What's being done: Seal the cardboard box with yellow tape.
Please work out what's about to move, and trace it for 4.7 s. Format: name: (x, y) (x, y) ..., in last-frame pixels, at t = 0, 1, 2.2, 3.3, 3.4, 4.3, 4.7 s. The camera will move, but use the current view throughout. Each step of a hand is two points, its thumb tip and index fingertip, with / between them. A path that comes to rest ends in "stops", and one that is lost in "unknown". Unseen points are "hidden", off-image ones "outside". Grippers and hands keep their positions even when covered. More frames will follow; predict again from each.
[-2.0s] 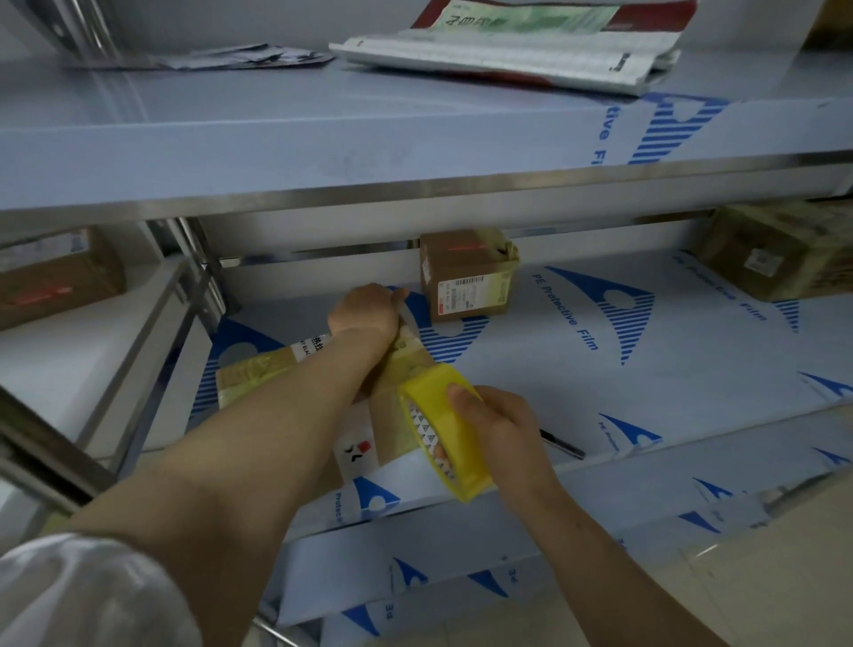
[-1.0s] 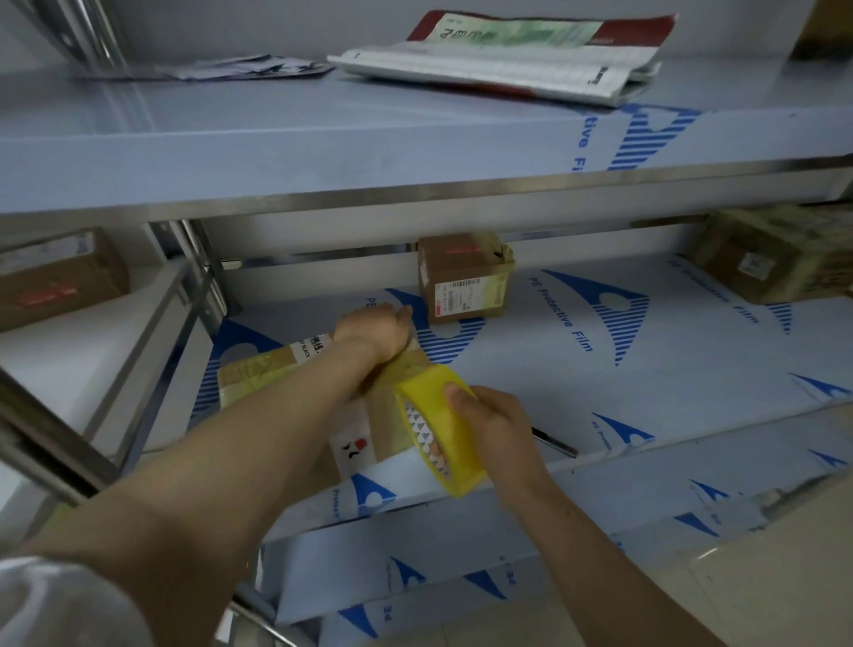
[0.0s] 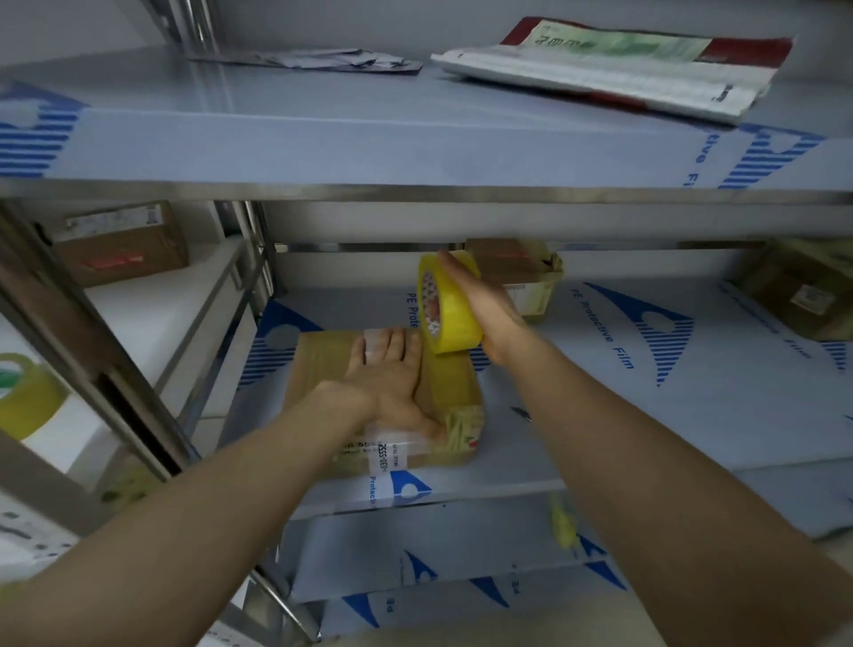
cardboard box with white printed tape band: (384, 398) (386, 403) (375, 389) (372, 396) (375, 398) (382, 380) (376, 378)
yellow tape roll: (448, 302) (480, 503) (480, 493) (482, 487) (481, 487) (465, 310) (476, 365)
left hand: (441, 443)/(414, 331) (467, 366)/(420, 327) (497, 353)/(454, 307) (472, 332)/(442, 313) (486, 343)/(446, 309) (438, 409)/(424, 308) (430, 385)/(417, 298)
right hand: (433, 248)/(439, 279) (472, 464)/(474, 502) (471, 445)/(474, 488) (470, 444)/(473, 485) (469, 442)/(470, 479) (452, 230)/(465, 257) (455, 296)/(459, 343)

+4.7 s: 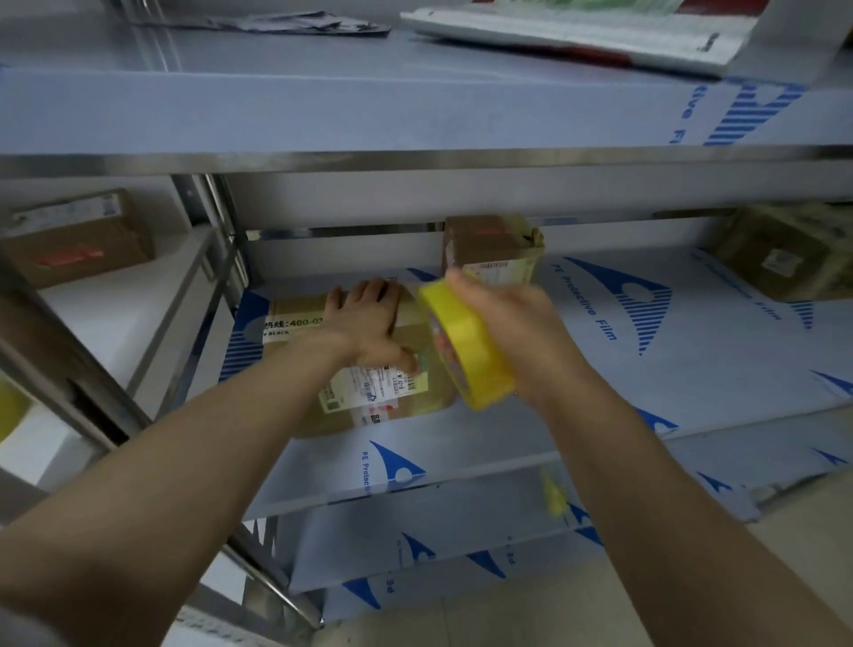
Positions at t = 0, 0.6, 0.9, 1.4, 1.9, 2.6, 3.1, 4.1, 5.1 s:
cardboard box with white printed tape band: (363, 364) (366, 359) (356, 361) (356, 357) (355, 367) (353, 361) (347, 384) (352, 368) (360, 373)
yellow tape roll: (465, 343) (457, 427) (455, 422) (457, 419) (458, 421) (459, 415) (478, 391) (468, 401) (475, 479)
left hand: (418, 367)/(400, 280) (453, 303)/(414, 303) (440, 263)/(421, 292) (501, 308)/(448, 260) (454, 272)/(425, 284) (497, 306)/(437, 303) (404, 339)/(398, 314) (413, 386)/(378, 297) (430, 280)/(400, 299)
right hand: (440, 273)/(446, 323) (450, 381)/(440, 418) (450, 382)/(446, 416) (450, 375)/(447, 412) (451, 378)/(448, 413) (451, 373)/(444, 404) (457, 346)/(456, 363) (442, 342)/(458, 397) (462, 421)/(499, 471)

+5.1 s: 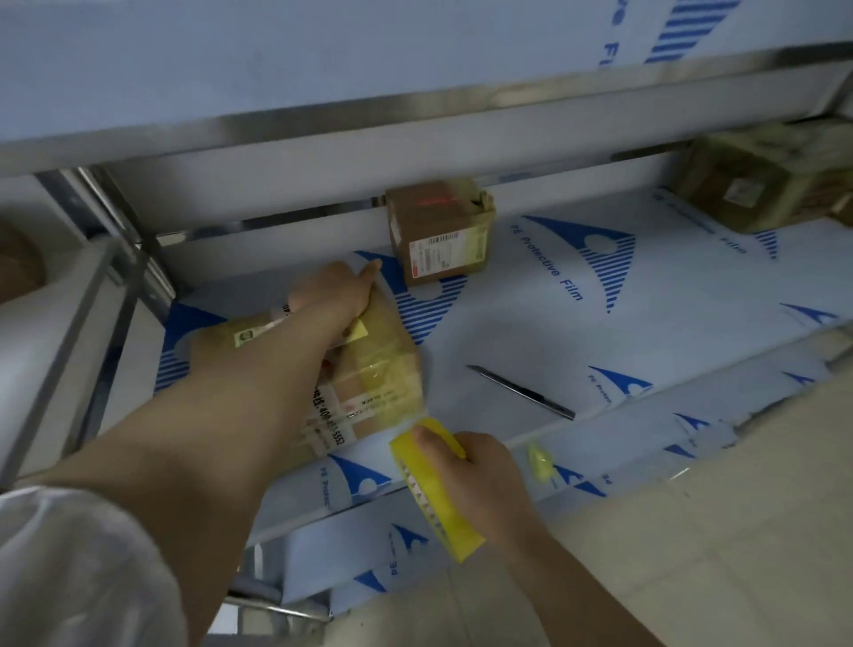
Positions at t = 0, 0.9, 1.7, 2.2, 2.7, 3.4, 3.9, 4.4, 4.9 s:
cardboard box with white printed tape band: (309, 380) (305, 380) (308, 386) (302, 383) (304, 375) (301, 374) (300, 369) (289, 363) (295, 374)
yellow tape roll: (437, 490) (436, 501) (442, 505) (417, 324) (378, 296) (428, 488) stops
left hand: (371, 265)/(343, 290) (398, 290)/(351, 302) (362, 420)/(342, 308) (346, 313)/(326, 295) (365, 372)/(337, 279) (388, 325)/(345, 299) (382, 248)/(362, 280) (448, 318)/(388, 264) (423, 291)/(370, 269)
right hand: (417, 426)/(462, 477) (403, 435)/(452, 491) (412, 439)/(436, 488) (376, 254)/(386, 266) (363, 201)/(367, 267) (405, 430)/(410, 483) (412, 426)/(417, 481) (401, 417)/(407, 470) (402, 423)/(411, 473)

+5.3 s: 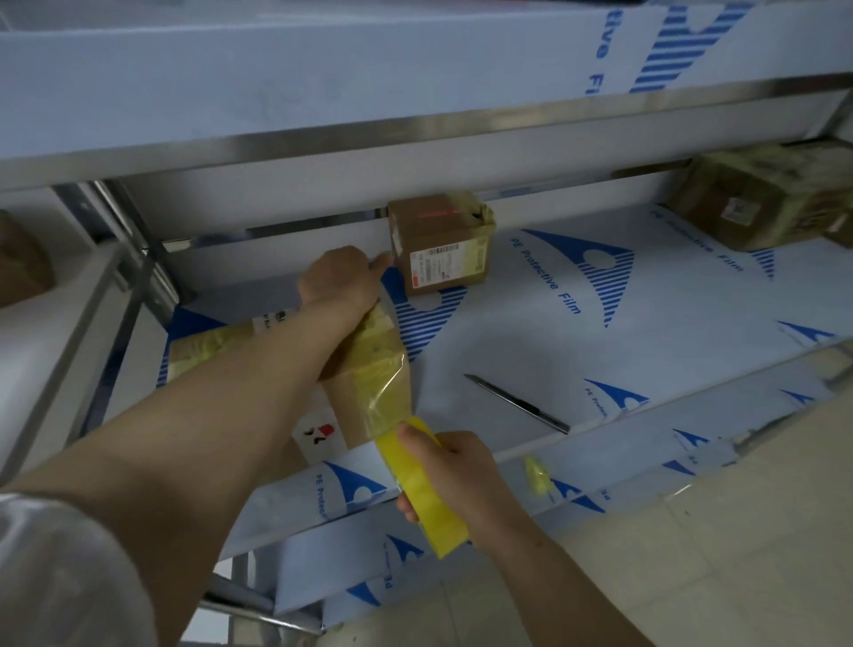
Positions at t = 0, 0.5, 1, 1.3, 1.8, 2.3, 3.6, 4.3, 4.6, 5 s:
cardboard box with white printed tape band: (293, 390) (297, 393) (287, 392) (284, 385) (288, 379) (287, 382) (281, 383) (291, 372) (302, 355) (304, 352)
yellow tape roll: (424, 487) (425, 491) (406, 383) (361, 317) (396, 501) (391, 499) (394, 497) (396, 501) (394, 460) (361, 476)
left hand: (394, 252)/(363, 294) (371, 403)/(357, 284) (326, 330)/(317, 314) (352, 417)/(323, 306) (352, 411)/(323, 307) (389, 292)/(355, 315) (370, 266)/(355, 313) (417, 335)/(373, 302) (331, 292)/(345, 324) (382, 411)/(380, 416)
right hand: (396, 428)/(406, 480) (397, 428)/(404, 484) (371, 337)/(372, 348) (324, 258)/(335, 300) (369, 438)/(370, 485) (364, 438)/(367, 485) (366, 437)/(371, 482) (371, 437)/(371, 477) (385, 421)/(387, 426) (428, 383)/(422, 426)

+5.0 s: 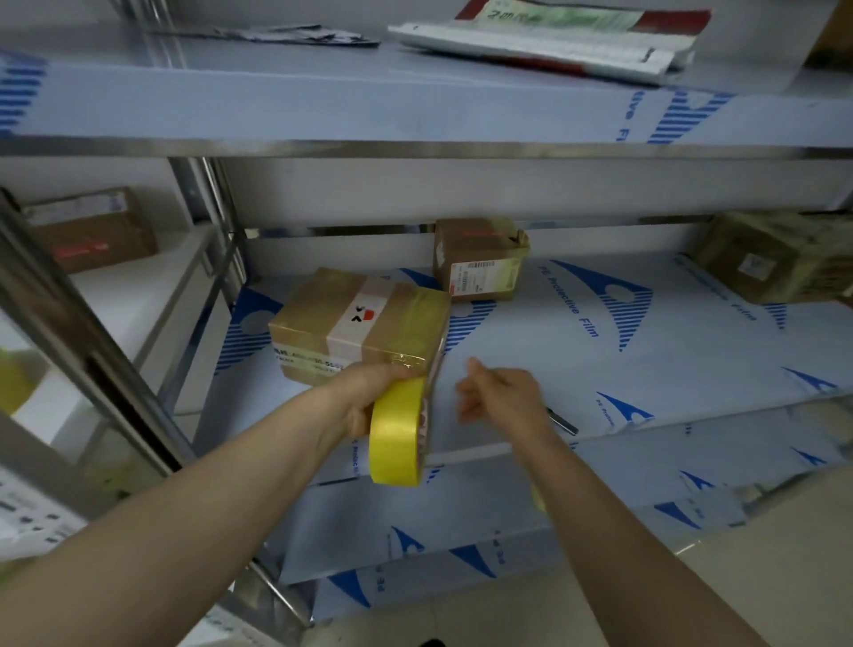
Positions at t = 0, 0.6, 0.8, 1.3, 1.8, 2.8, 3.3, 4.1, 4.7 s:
yellow tape roll: (399, 431) (392, 432) (391, 431) (382, 453) (385, 447) (385, 444) (365, 477) (368, 469) (410, 449)
slim metal utility knife: (558, 420) (474, 314) (398, 320) (402, 322) (431, 342) hidden hidden (524, 396) (524, 396)
left hand: (423, 378)/(419, 384) (411, 374)/(402, 378) (409, 370)/(403, 368) (404, 377)/(402, 376) (399, 378)/(400, 388) (394, 373)/(393, 380) (389, 405)/(394, 392) (387, 397)/(380, 396) (432, 394)/(430, 390)
right hand: (464, 361)/(454, 396) (469, 340)/(465, 337) (392, 336)/(399, 330) (393, 338)/(414, 348) (436, 342)/(449, 364) (423, 316)/(417, 294) (384, 352)/(377, 318) (380, 353)/(377, 313) (445, 360)/(440, 373)

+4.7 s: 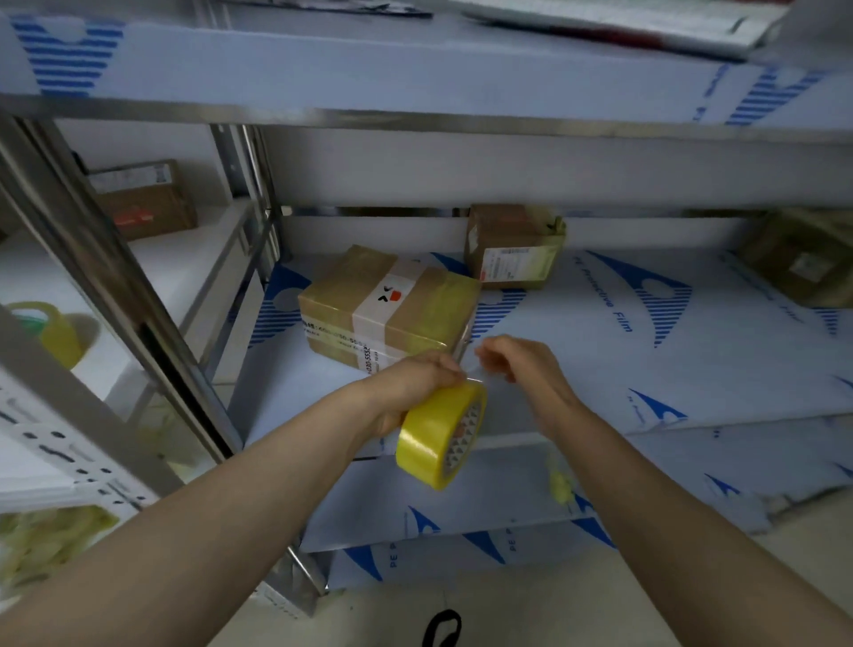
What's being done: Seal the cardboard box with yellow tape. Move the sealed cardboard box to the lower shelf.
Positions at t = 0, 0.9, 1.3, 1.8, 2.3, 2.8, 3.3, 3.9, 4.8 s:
cardboard box with white printed tape band: (388, 313) (388, 313) (388, 313) (388, 313) (388, 313) (388, 313) (388, 313) (398, 315) (403, 292)
yellow tape roll: (441, 432) (539, 382) (552, 388) (567, 390) (579, 392) (598, 389) (631, 348) (612, 342) (576, 341)
left hand: (465, 379)/(463, 376) (535, 326)/(532, 337) (533, 333)/(540, 338) (548, 356)/(554, 343) (569, 341)/(543, 309) (583, 331)/(580, 334) (571, 300)/(573, 267) (422, 264)/(410, 244) (288, 195)/(314, 242)
right hand: (479, 347)/(473, 359) (542, 318)/(534, 330) (553, 333)/(558, 312) (555, 336)/(548, 334) (574, 327)/(568, 330) (586, 331)/(583, 333) (580, 352)/(577, 343) (580, 380)/(587, 354) (495, 265)/(482, 272)

